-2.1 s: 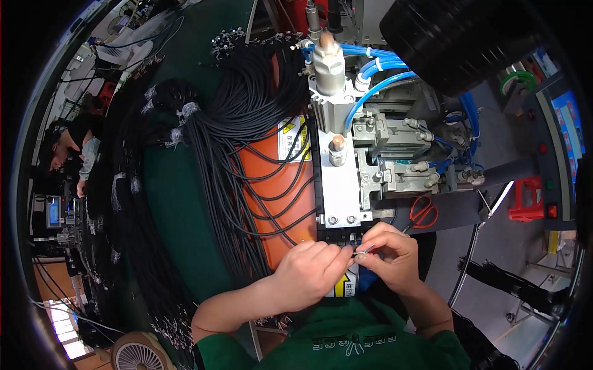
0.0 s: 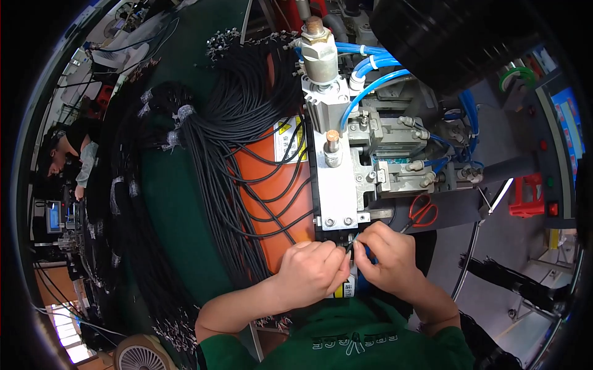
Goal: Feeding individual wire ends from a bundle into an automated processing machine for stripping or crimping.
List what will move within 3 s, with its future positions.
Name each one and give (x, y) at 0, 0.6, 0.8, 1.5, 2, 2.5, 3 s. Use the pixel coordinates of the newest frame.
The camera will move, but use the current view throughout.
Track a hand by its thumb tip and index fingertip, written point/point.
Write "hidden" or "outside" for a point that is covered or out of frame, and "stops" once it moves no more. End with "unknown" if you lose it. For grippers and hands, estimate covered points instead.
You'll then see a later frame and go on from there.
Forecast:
single black cable: (284, 231) (276, 241) (277, 240) (275, 242) (288, 231) stops
left hand: (340, 260)/(341, 254) (331, 266)/(345, 241) (331, 265)/(350, 239) (335, 260)/(352, 237) (281, 234)/(273, 206) (233, 205)/(231, 187) (232, 225)/(234, 225)
right hand: (357, 246)/(359, 242) (359, 244)/(360, 240) (359, 242)/(361, 238) (360, 236)/(363, 234) (353, 257)/(352, 246) (244, 261)/(253, 226) (250, 250)/(250, 236)

